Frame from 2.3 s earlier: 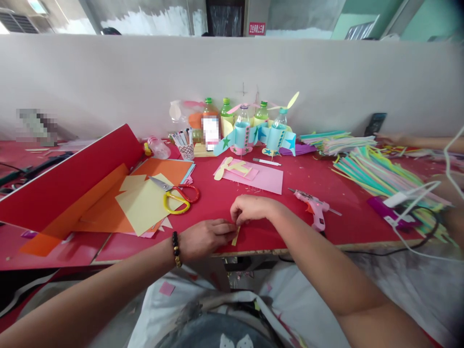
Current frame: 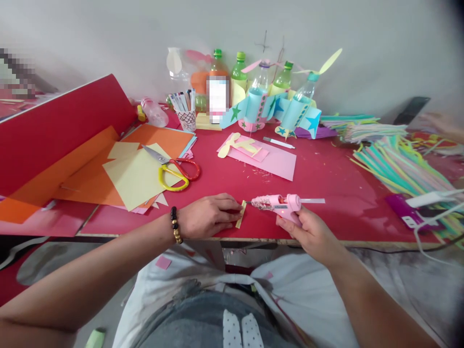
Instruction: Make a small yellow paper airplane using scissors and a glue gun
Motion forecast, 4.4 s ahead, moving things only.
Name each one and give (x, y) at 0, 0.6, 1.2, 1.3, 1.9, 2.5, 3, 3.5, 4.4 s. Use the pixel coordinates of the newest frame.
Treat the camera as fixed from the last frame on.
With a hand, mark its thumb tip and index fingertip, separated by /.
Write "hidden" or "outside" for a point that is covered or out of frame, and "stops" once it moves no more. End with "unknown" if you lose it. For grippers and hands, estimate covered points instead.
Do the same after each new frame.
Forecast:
pink hot glue gun: (283, 205) (279, 205) (279, 206) (279, 206) (279, 209) (277, 216) (276, 223) (276, 227) (328, 190)
right hand: (280, 219)/(279, 219) (278, 218)/(277, 217) (278, 220)/(276, 218) (278, 220)/(275, 216) (277, 223)/(273, 215) (278, 230)/(272, 221) (278, 239)/(268, 228) (278, 243)/(276, 243) (328, 199)/(329, 201)

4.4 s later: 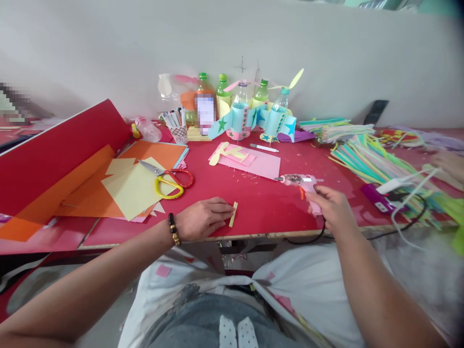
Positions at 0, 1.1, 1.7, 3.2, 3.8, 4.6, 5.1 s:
pink hot glue gun: (305, 185) (310, 183) (310, 183) (312, 182) stops
right hand: (306, 193)/(309, 195) (310, 190)/(311, 197) (310, 189)/(310, 196) (313, 186)/(314, 196) (320, 184)/(323, 184) (308, 189)/(308, 185) (308, 189)/(308, 185)

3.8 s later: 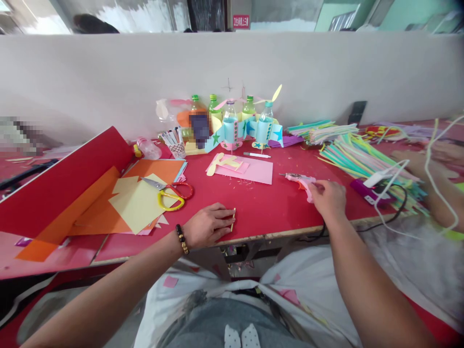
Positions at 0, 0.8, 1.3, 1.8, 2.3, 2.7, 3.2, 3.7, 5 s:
narrow folded yellow paper strip: (233, 220) (233, 219) (234, 219) (233, 219) (234, 215) (235, 216) (235, 216) (230, 222) (227, 174)
left hand: (230, 229)/(238, 223) (232, 226)/(238, 224) (232, 226)/(237, 224) (229, 221)/(231, 219) (234, 221)/(229, 222) (235, 221)/(231, 222) (235, 219)/(231, 221) (234, 219)/(228, 224) (229, 171)/(227, 177)
right hand: (310, 184)/(313, 183) (298, 190)/(298, 186) (298, 190)/(298, 186) (298, 189)/(298, 186) (298, 190)/(297, 186) (298, 190)/(297, 187) (298, 191)/(297, 187) (298, 191)/(297, 188) (235, 165)/(236, 168)

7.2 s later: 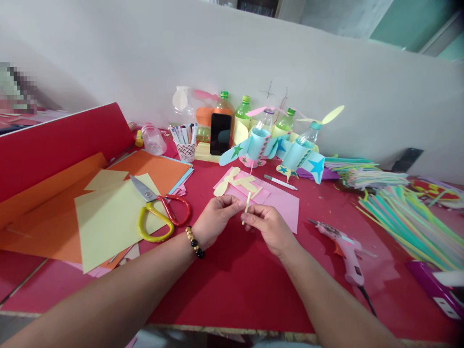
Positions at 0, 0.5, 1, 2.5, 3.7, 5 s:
narrow folded yellow paper strip: (246, 207) (240, 210) (274, 187) (272, 190) (267, 193) (267, 193)
rounded yellow paper wing: (224, 185) (224, 185) (224, 185) (234, 178) (246, 198) (249, 207)
left hand: (246, 201)/(243, 212) (250, 210)/(240, 212) (243, 201)/(239, 210) (239, 182)/(236, 176) (247, 203)/(236, 203) (246, 212)/(237, 211)
right hand: (243, 214)/(247, 225) (238, 224)/(242, 228) (269, 196)/(270, 204) (274, 198)/(270, 198) (265, 201)/(257, 200) (268, 202)/(261, 210)

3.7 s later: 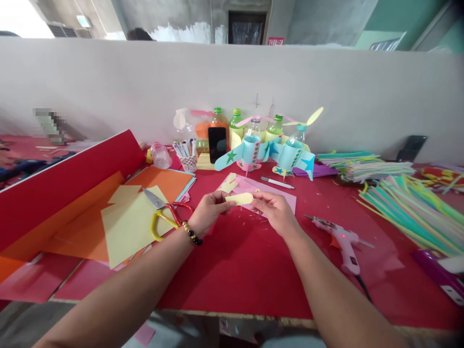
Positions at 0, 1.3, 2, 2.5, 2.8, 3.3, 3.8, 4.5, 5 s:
rounded yellow paper wing: (239, 199) (238, 206) (239, 208) (239, 210) (240, 209) (241, 210) (244, 209) (246, 215) (249, 215)
left hand: (238, 203)/(231, 204) (237, 210)/(231, 211) (237, 212)/(232, 213) (238, 213)/(233, 213) (238, 213)/(233, 212) (239, 213)/(237, 211) (240, 213)/(242, 199) (243, 218)/(247, 205) (245, 226)/(246, 198)
right hand: (253, 200)/(248, 200) (255, 200)/(251, 208) (261, 204)/(246, 205) (255, 207)/(245, 206) (250, 207)/(247, 208) (248, 206)/(250, 211) (248, 205)/(247, 211) (245, 211)/(241, 209) (244, 213)/(243, 216)

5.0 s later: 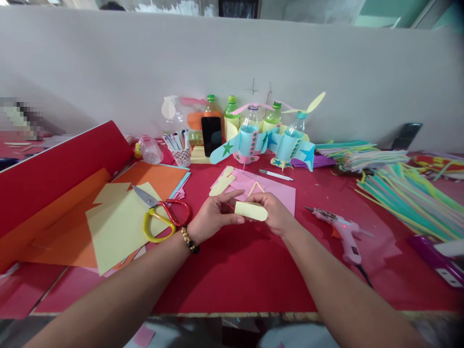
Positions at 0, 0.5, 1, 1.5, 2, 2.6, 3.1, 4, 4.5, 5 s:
rounded yellow paper wing: (250, 211) (248, 205) (235, 198) (239, 204) (241, 210) (241, 212) (242, 213) (242, 214) (242, 216) (241, 223)
left hand: (246, 222)/(245, 192) (243, 211)/(242, 191) (239, 202)/(237, 207) (239, 205)/(237, 210) (242, 212)/(238, 217) (243, 214)/(241, 217) (243, 216)/(241, 219) (243, 218)/(240, 221) (243, 219)/(241, 220) (243, 227)/(240, 227)
right hand: (244, 209)/(243, 211) (244, 206)/(243, 207) (244, 201)/(246, 208) (253, 194)/(253, 197) (251, 201)/(255, 203) (253, 203)/(260, 206) (250, 204)/(254, 207) (252, 204)/(260, 208) (247, 207)/(251, 211) (241, 221)/(246, 223)

